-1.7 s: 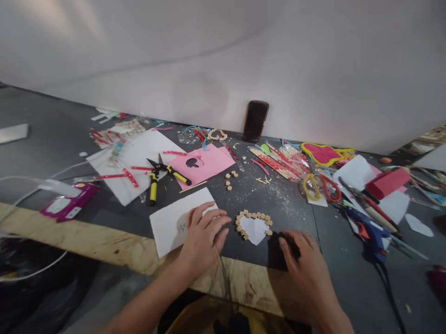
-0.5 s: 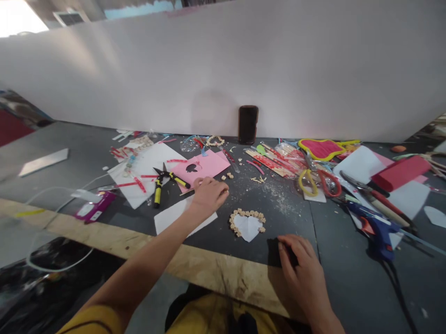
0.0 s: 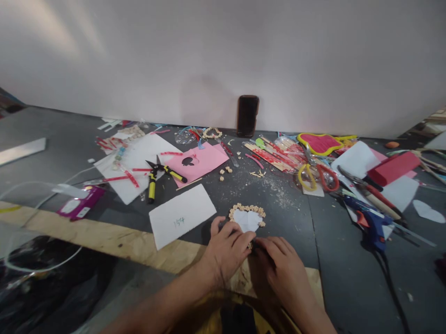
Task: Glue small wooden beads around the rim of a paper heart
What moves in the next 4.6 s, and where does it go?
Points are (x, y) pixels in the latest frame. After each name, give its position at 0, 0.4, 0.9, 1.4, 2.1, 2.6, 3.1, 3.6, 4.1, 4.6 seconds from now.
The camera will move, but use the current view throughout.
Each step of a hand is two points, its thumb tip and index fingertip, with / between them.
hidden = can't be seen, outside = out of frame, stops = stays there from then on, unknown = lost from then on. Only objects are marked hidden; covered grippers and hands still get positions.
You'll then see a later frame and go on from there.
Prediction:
small wooden bead: (249, 247) (249, 245) (242, 230) stops
small wooden bead: (222, 178) (222, 178) (222, 178) (222, 178) (240, 206) (259, 235) (260, 240) stops
left hand: (249, 244)/(255, 238) (229, 236)/(236, 229) (219, 232)/(227, 229) (217, 231)/(228, 232) (223, 178)/(221, 180) (257, 232)/(257, 233) (246, 207)/(246, 200) (233, 196)/(236, 195) stops
right hand: (262, 248)/(254, 242) (254, 248)/(253, 246) (247, 234)/(247, 232) (246, 234)/(246, 231) (271, 246)/(267, 240) (277, 237)/(271, 231) (260, 227)/(266, 228) (263, 221)/(267, 223) (262, 220)/(267, 221) (262, 244)/(266, 241)

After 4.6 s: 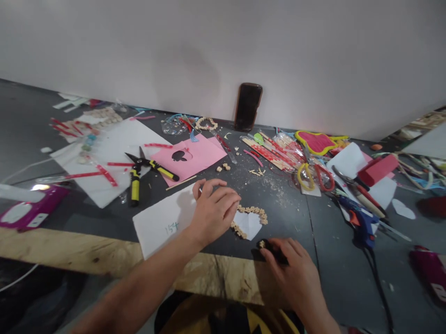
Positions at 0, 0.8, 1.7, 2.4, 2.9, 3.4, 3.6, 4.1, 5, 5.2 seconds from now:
small wooden bead: (262, 244) (261, 227) stops
left hand: (236, 200)/(240, 200) (237, 202)/(242, 203) (231, 195)/(235, 195) (236, 206)/(241, 200) (237, 201)/(242, 199) (235, 199)/(239, 202) (235, 200)/(241, 203) (237, 200)/(240, 203) (241, 212)/(244, 204) (242, 210)/(243, 205)
right hand: (265, 249)/(268, 244) (264, 231)/(266, 230) (266, 232)/(268, 228) (296, 247)/(291, 238) (286, 233)/(277, 221) (257, 212)/(249, 205) (254, 210)/(247, 204) (251, 210)/(246, 207) (268, 206)/(264, 200) (269, 205)/(264, 201)

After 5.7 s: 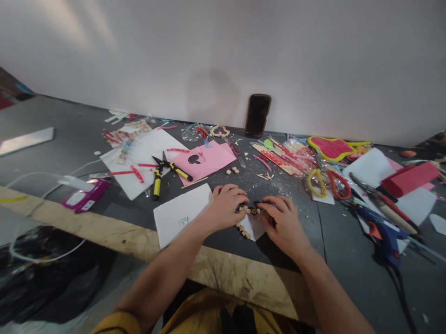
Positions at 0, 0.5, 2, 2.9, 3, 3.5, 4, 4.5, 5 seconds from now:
left hand: (244, 210)/(249, 205) (244, 207)/(247, 208) (249, 211)/(250, 208) (246, 210)/(249, 205) (246, 210)/(249, 205) (248, 211)/(250, 208) (237, 199)/(243, 198) (249, 212)/(250, 206) (248, 213)/(251, 208)
right hand: (262, 213)/(257, 206) (263, 213)/(258, 206) (271, 211)/(259, 205) (263, 213)/(255, 206) (263, 213)/(256, 206) (265, 212)/(258, 206) (269, 211)/(261, 206) (268, 211)/(261, 205) (259, 214)/(254, 207)

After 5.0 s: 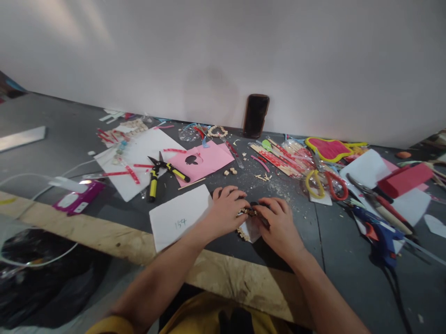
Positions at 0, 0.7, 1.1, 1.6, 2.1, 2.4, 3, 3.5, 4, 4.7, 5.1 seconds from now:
right hand: (257, 215)/(252, 208) (258, 215)/(253, 208) (266, 212)/(257, 206) (265, 215)/(255, 209) (265, 214)/(255, 208) (266, 215)/(255, 209) (267, 214)/(256, 208) (270, 208)/(261, 205) (271, 208)/(263, 204) (268, 210)/(262, 205) (269, 215)/(257, 207)

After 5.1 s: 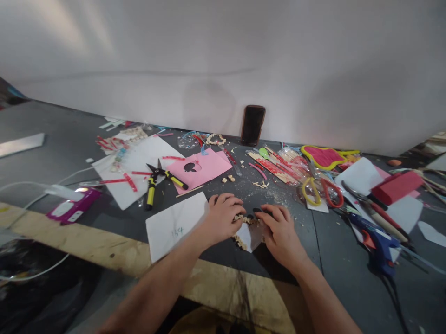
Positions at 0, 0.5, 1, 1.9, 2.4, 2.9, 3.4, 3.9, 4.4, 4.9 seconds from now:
small wooden bead: (224, 180) (224, 180) (224, 180) (224, 180) (224, 180) (224, 180) (224, 180) (224, 180) (228, 185) (233, 191)
left hand: (241, 217)/(245, 215) (241, 216)/(245, 214) (240, 213)/(243, 211) (240, 218)/(243, 212) (239, 216)/(242, 215) (240, 216)/(243, 214) (230, 223)/(236, 215) (214, 239)/(221, 223) (221, 189)/(225, 182) (234, 193)/(234, 192)
right hand: (266, 223)/(254, 215) (265, 225)/(253, 217) (265, 224)/(253, 217) (267, 217)/(258, 213) (267, 218)/(259, 213) (264, 219)/(259, 214) (272, 216)/(265, 211) (310, 257)/(300, 243) (317, 266)/(310, 257) (314, 270)/(306, 260)

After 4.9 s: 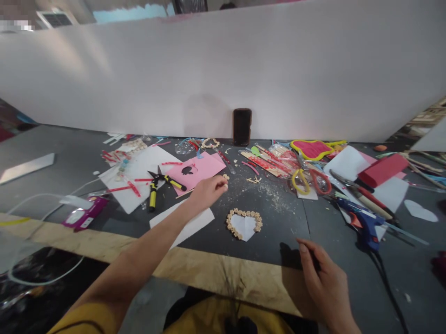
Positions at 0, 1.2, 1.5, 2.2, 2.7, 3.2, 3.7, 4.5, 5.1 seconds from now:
small wooden bead: (226, 186) (257, 242) (255, 240) (246, 248) (250, 251) (254, 235) stops
left hand: (227, 189)/(228, 187) (225, 240)/(232, 237) (223, 238)/(231, 238) (247, 251)/(250, 248) (243, 251)/(250, 249) (222, 232)/(229, 228) (223, 233)/(230, 233) (223, 234)/(230, 234) (234, 234)/(239, 232)
right hand: (302, 249)/(297, 243) (261, 249)/(262, 240) (259, 244)/(259, 242) (258, 260)/(251, 253) (254, 255)/(253, 256) (258, 240)/(257, 238) (257, 238)/(257, 235) (259, 237)/(258, 236) (262, 237)/(261, 234)

